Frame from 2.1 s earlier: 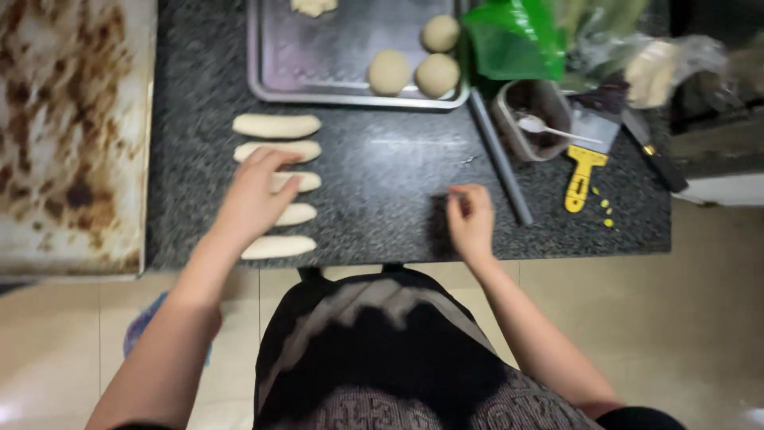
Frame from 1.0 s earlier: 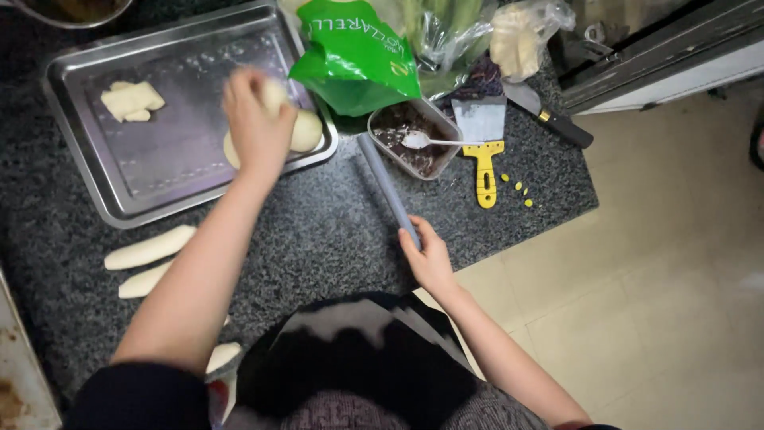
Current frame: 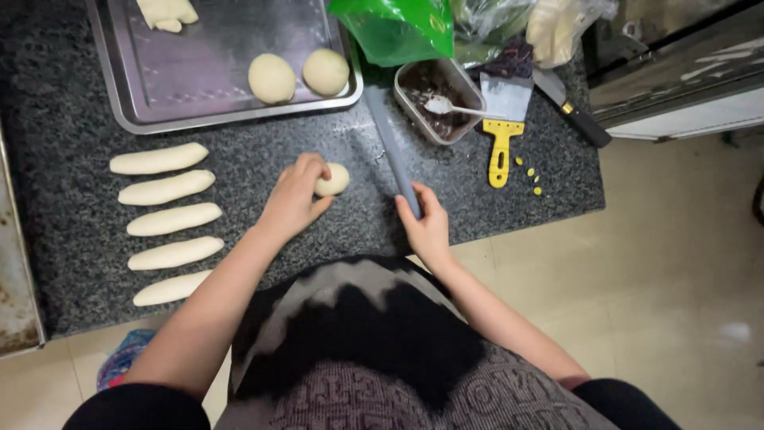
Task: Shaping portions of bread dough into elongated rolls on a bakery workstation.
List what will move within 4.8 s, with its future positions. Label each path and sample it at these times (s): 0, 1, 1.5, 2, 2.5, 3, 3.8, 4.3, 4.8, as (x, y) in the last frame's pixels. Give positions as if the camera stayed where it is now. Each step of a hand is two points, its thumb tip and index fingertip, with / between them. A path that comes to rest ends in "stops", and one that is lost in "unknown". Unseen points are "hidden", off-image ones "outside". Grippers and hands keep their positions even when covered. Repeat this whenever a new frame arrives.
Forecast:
pale dough portion: (332, 179) (332, 199) stops
grey rolling pin: (393, 153) (313, 188) (319, 194) (318, 190) (328, 211) (331, 245) (332, 221) (336, 199) (334, 216)
left hand: (331, 202)/(324, 175) (292, 165)/(259, 134) (295, 163)/(240, 131) (290, 150)/(235, 118) (289, 211)/(259, 178) (294, 257)/(271, 222) (305, 215)/(268, 179) (307, 165)/(272, 121) (305, 200)/(272, 163)
right hand: (400, 199)/(408, 185) (346, 197)/(338, 174) (340, 165)/(350, 123) (336, 147)/(344, 105) (356, 201)/(369, 163) (365, 248)/(369, 214) (358, 211)/(368, 174) (354, 165)/(375, 118) (358, 199)/(376, 160)

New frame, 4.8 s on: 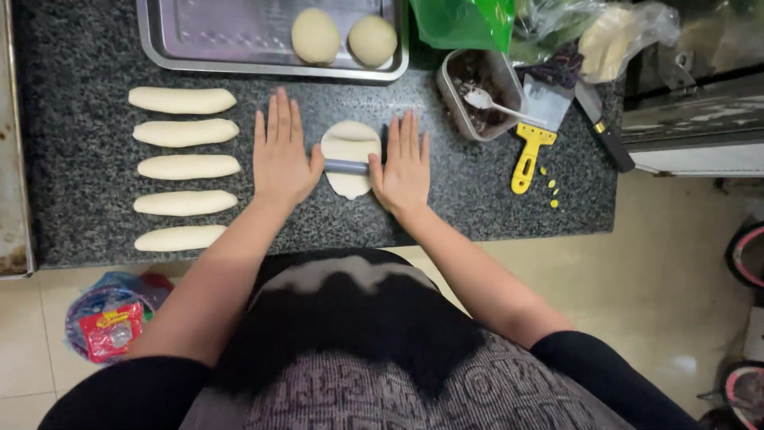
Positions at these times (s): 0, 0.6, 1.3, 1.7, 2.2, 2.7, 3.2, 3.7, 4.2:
pale dough portion: (351, 156) (351, 156) (351, 156) (356, 151) (356, 145) (353, 131) (353, 140) (353, 161) (348, 157)
grey rolling pin: (347, 167) (345, 205) (344, 191) (442, 111) (444, 118) stops
left hand: (318, 147)/(289, 101) (303, 214)/(288, 178) (285, 214)/(270, 175) (321, 141)/(330, 119) (347, 130)/(352, 109) (350, 157)/(354, 136) (345, 177)/(350, 142) (337, 183)/(345, 151) (340, 196)/(344, 166)
right hand: (372, 155)/(398, 118) (377, 222)/(386, 189) (394, 219)/(394, 202) (454, 167)/(466, 150) (372, 138)/(365, 106) (356, 159)/(356, 145) (362, 173)/(359, 143) (373, 170)/(362, 158) (355, 199)/(351, 173)

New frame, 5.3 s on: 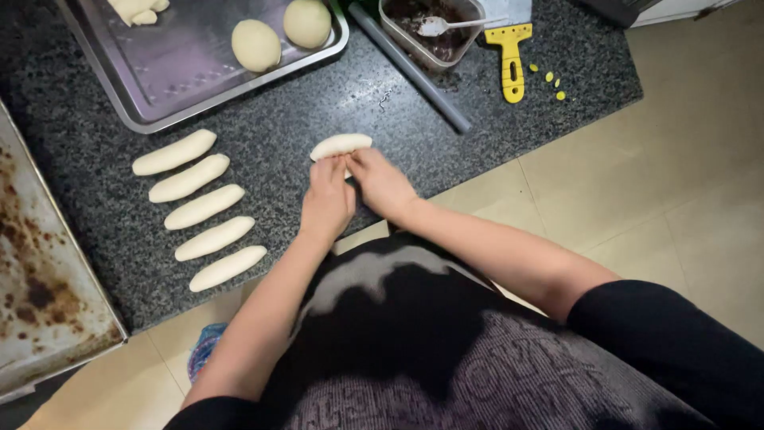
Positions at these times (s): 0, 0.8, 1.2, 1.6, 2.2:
pale dough portion: (341, 147) (339, 152) (337, 155) (339, 165) hidden
left hand: (346, 187)/(343, 158) (344, 192)/(337, 163) (347, 200)/(339, 169) (323, 146)/(323, 132) (332, 131)/(296, 99)
right hand: (354, 166)/(353, 161) (362, 182)/(349, 165) (357, 195)/(345, 168) (347, 152)/(335, 135) (323, 131)/(325, 87)

